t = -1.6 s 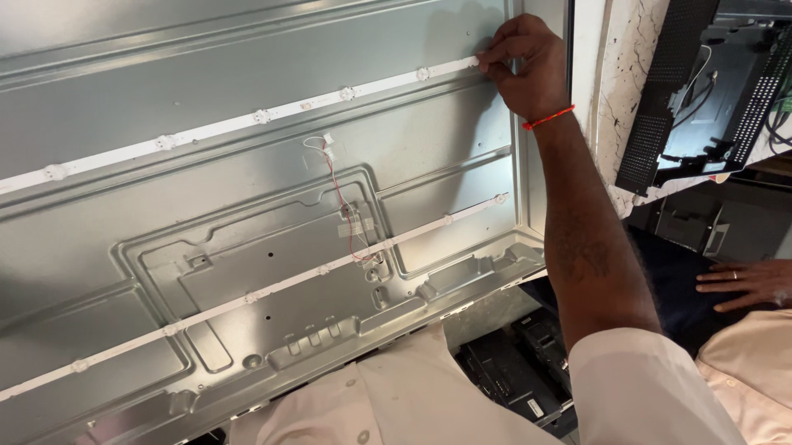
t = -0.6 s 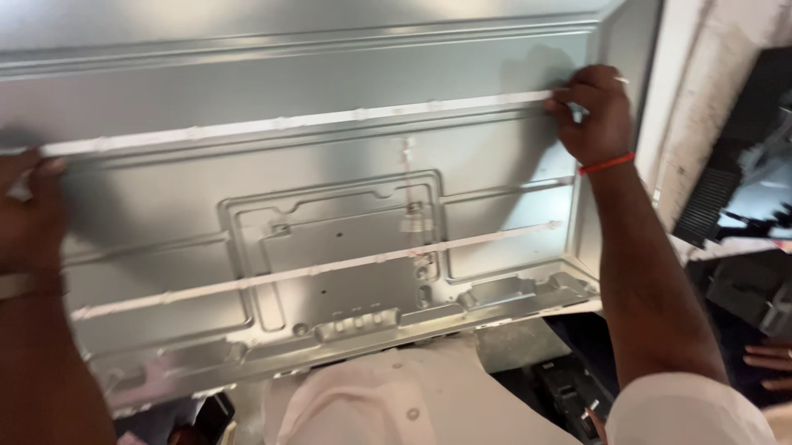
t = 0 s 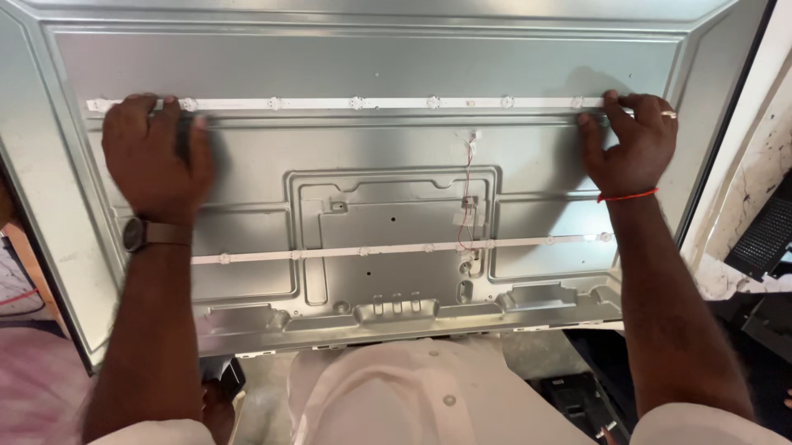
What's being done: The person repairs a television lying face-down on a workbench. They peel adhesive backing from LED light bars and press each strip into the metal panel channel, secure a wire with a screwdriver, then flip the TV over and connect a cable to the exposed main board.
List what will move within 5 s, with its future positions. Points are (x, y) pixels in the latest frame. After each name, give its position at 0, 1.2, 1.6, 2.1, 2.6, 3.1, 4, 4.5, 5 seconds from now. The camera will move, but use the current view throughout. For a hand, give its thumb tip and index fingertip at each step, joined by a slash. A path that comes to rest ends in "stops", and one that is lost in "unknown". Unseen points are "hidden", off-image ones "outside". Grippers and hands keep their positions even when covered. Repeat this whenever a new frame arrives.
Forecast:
left hand: (194, 117)/(177, 96) (376, 126)/(370, 93) (399, 137)/(380, 96) (393, 157)/(375, 111) (441, 146)/(443, 125) (462, 137)/(460, 129) (456, 115)/(453, 118) (453, 109)/(454, 98) (454, 101)/(459, 93)
right hand: (591, 113)/(602, 98) (514, 134)/(494, 99) (520, 157)/(504, 104) (523, 151)/(543, 109) (464, 143)/(467, 135) (482, 113)/(486, 89) (465, 114)/(468, 110) (463, 114)/(469, 117) (464, 107)/(472, 103)

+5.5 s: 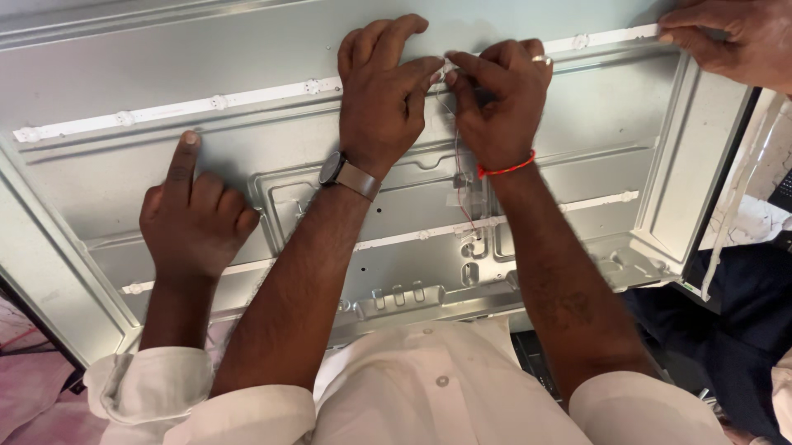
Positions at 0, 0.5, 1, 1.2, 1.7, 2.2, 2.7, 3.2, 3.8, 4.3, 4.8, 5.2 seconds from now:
white LED strip: (335, 83) (338, 82) (330, 85) (330, 85) (321, 85) (344, 80) (357, 70) (361, 64) (361, 64) (361, 64) (393, 109) hidden
television chassis: (350, 153) (350, 153) (350, 153) (350, 153) (350, 153) (350, 153) (350, 153) (350, 153) (350, 153) (388, 173) (418, 237) (431, 226)
thin red and white wire with connector: (458, 158) (457, 153) (452, 163) (451, 163) (463, 149) (463, 149) (463, 149) (463, 149) (463, 149) (463, 149) (514, 197) hidden
left hand: (428, 73)/(441, 64) (430, 74)/(443, 67) (443, 89)/(457, 79) (445, 97)/(460, 84) (404, 163)/(403, 107) (305, 130)/(285, 81) (252, 173)/(223, 115) (154, 300)/(108, 253) (226, 399)/(190, 366) (318, 418)/(311, 410) outside outside
right hand: (453, 74)/(453, 55) (455, 77)/(454, 60) (454, 87)/(453, 83) (458, 94)/(453, 89) (503, 120)/(503, 80) (471, 95)/(463, 82) (457, 119)/(461, 84) (497, 252)/(514, 203) (571, 327)/(586, 301) (687, 323)/(698, 305) outside outside

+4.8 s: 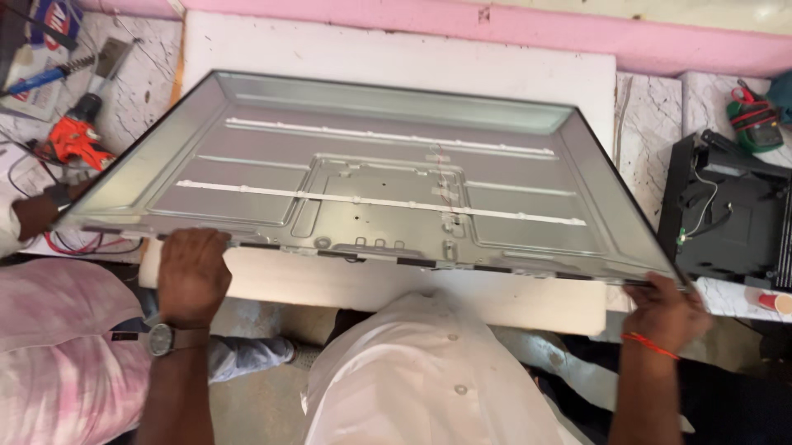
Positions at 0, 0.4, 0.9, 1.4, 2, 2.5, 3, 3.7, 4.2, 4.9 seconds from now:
television chassis: (381, 171) (384, 125) (384, 11) outside outside outside outside outside outside outside
short black cable with white plug: hidden (462, 180) hidden hidden outside outside outside outside outside outside
left hand: (219, 253)/(226, 238) (141, 93)/(156, 89) outside outside outside outside outside outside outside outside
right hand: (655, 272)/(670, 272) (786, 147)/(763, 149) outside outside outside outside outside outside outside outside

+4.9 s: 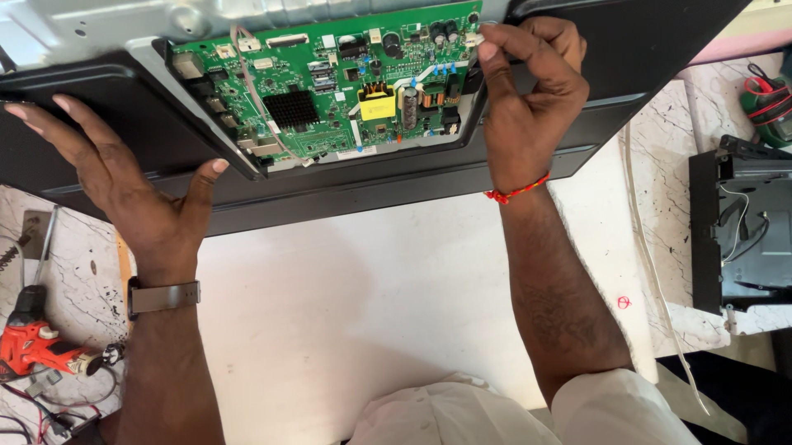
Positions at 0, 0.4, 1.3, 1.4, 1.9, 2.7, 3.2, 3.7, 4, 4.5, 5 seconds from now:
television chassis: (322, 131) (323, 129) (354, 117) (365, 112) (368, 118) stops
short black cable with white plug: (488, 47) (485, 43) (536, 35) stops
small green sensor board on cable: (304, 162) (304, 162) (304, 162) (304, 162) (376, 145) (390, 133) (349, 149) (381, 144) (392, 152) (338, 148) (338, 148)
left hand: (226, 184)/(76, 124) (222, 180)/(78, 123) (240, 157)/(112, 95) (249, 167)/(137, 105) (346, 386)/(306, 366) outside/(321, 443) outside outside outside outside (323, 401)/(318, 431)
right hand: (478, 45)/(480, 34) (473, 47)/(480, 36) (465, 86)/(503, 50) (396, 138)/(421, 98) (367, 151)/(370, 135) (397, 145)/(380, 120) (345, 165)/(337, 148) (387, 170)/(378, 149) (400, 182)/(390, 161) (417, 339)/(408, 328) (445, 380)/(444, 366)

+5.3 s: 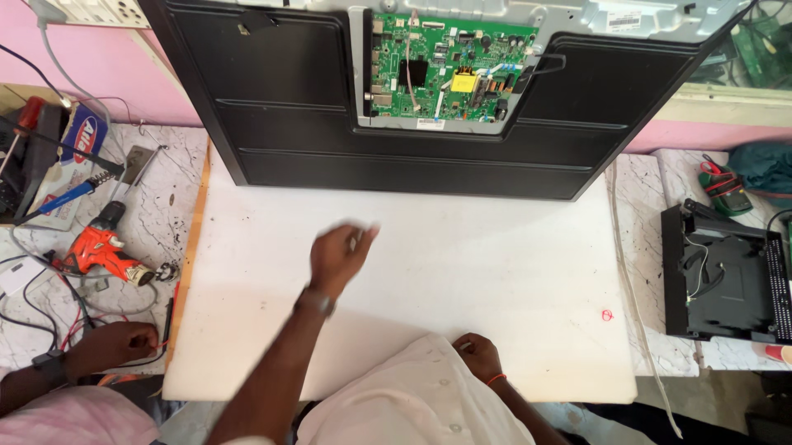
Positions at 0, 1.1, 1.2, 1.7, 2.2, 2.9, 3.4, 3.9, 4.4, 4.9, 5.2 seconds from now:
small green sensor board on cable: (420, 111) (352, 47) (357, 63) (356, 61) (344, 71) (366, 75) (348, 57) (333, 50) stops
left hand: (378, 229)/(362, 239) outside/(339, 34) (357, 21)/(348, 55) (371, 45)/(351, 68) (363, 50)/(347, 29) (365, 64)/(367, 23) (356, 53)/(346, 28) outside/(260, 12) (253, 2)/(251, 19) (271, 26)/outside (265, 55)/(232, 13)
right hand: (443, 344)/(447, 341) (449, 326)/(447, 328) (450, 326)/(446, 328) (450, 327)/(447, 328) (452, 327)/(448, 331) (454, 332)/(449, 332) (451, 328)/(448, 330) (451, 328)/(446, 329) (453, 330)/(449, 331) (454, 331)/(447, 333) (449, 343)/(441, 337)

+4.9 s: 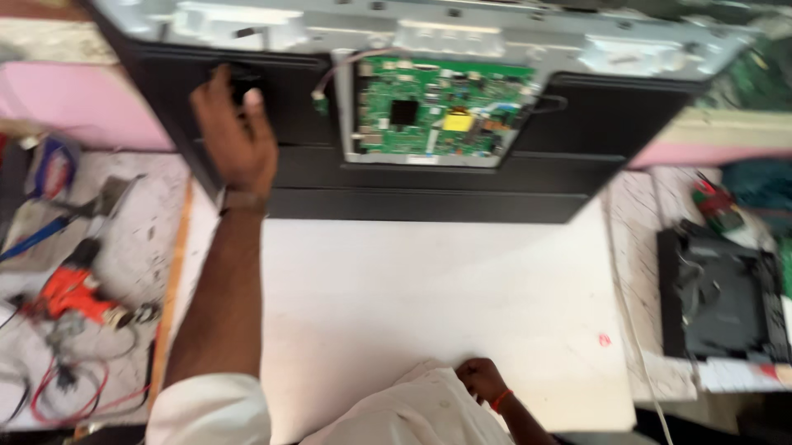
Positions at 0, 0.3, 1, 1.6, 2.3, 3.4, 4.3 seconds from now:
piece of black tape: (244, 82) (214, 76) (228, 73) stops
black power cord: hidden hidden hidden outside outside (239, 358) (229, 258)
left hand: (251, 83)/(221, 52) (246, 110)/(207, 66) (340, 312)/(325, 278) (320, 406)/(313, 372) (133, 428)/outside (306, 213)/(307, 195) (322, 117)/(320, 114)
right hand: (453, 372)/(446, 374) (448, 387)/(439, 380) (457, 386)/(445, 384) (455, 369)/(448, 365) (449, 349)/(447, 347) (422, 373)/(427, 382) (418, 349)/(429, 358)

